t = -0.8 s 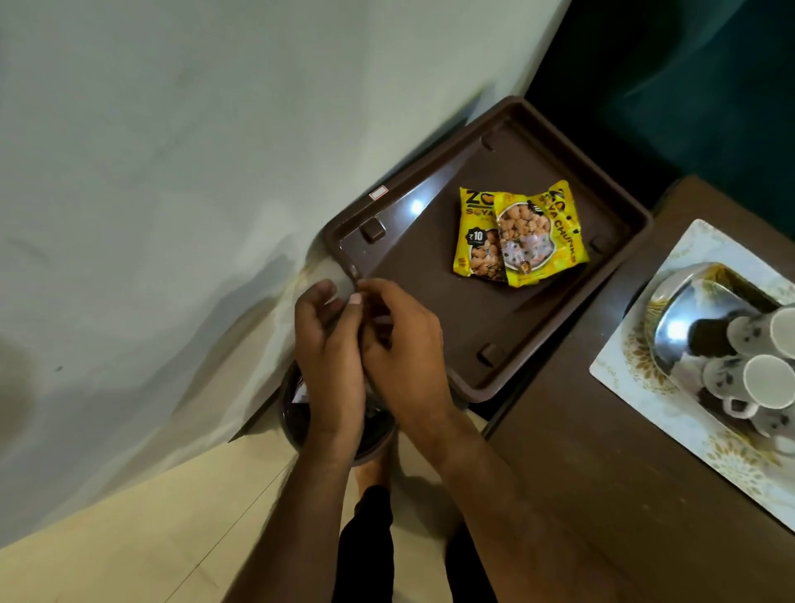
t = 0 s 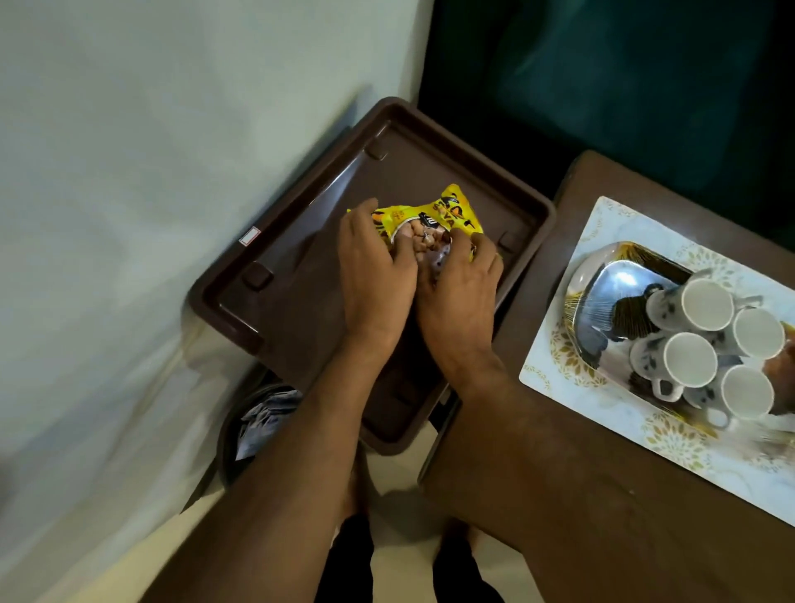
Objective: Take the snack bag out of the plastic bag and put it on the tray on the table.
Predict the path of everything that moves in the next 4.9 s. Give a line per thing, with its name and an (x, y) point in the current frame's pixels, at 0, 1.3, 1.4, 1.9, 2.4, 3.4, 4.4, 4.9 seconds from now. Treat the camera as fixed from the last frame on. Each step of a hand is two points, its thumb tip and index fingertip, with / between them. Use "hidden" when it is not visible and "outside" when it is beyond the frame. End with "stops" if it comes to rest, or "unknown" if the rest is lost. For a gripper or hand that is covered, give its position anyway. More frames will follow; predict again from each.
yellow Zoff soya chunks packet: (432, 236) (432, 243) (434, 243) (429, 240) (468, 243) (559, 259) outside outside
yellow Zoff soya chunks packet: (379, 226) (379, 226) (379, 226) (379, 226) (385, 249) (447, 225) (651, 284) (634, 299)
left hand: (400, 226)/(372, 200) (447, 238)/(434, 225) (436, 242)/(436, 229) (396, 220)/(398, 226) (394, 267)/(338, 245) (446, 246)/(444, 214) (631, 291)/(643, 271) (617, 307)/(632, 286)
right hand: (422, 257)/(453, 237) (449, 163)/(443, 172) (462, 158)/(460, 161) (444, 236)/(453, 230) (484, 242)/(490, 239) (579, 260)/(577, 253) outside outside

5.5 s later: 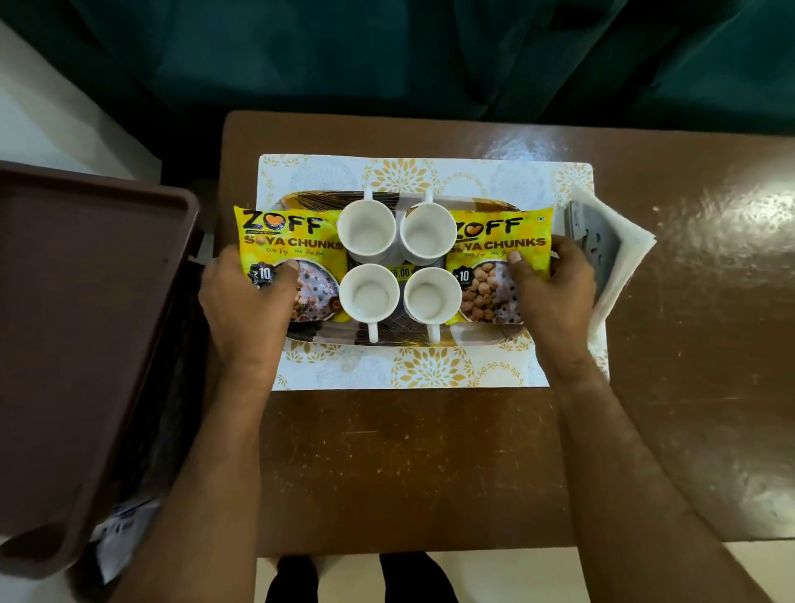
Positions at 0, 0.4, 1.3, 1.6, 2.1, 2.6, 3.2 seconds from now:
left hand: (290, 262)/(273, 259) (300, 263)/(220, 229) (359, 285)/(323, 252) (391, 310)/(353, 263) (389, 310)/(355, 263) (332, 308)/(303, 268) (336, 320)/(305, 271)
right hand: (514, 252)/(530, 241) (504, 263)/(538, 234) (448, 288)/(481, 261) (412, 316)/(448, 270) (412, 314)/(452, 271) (471, 315)/(505, 271) (469, 317)/(502, 274)

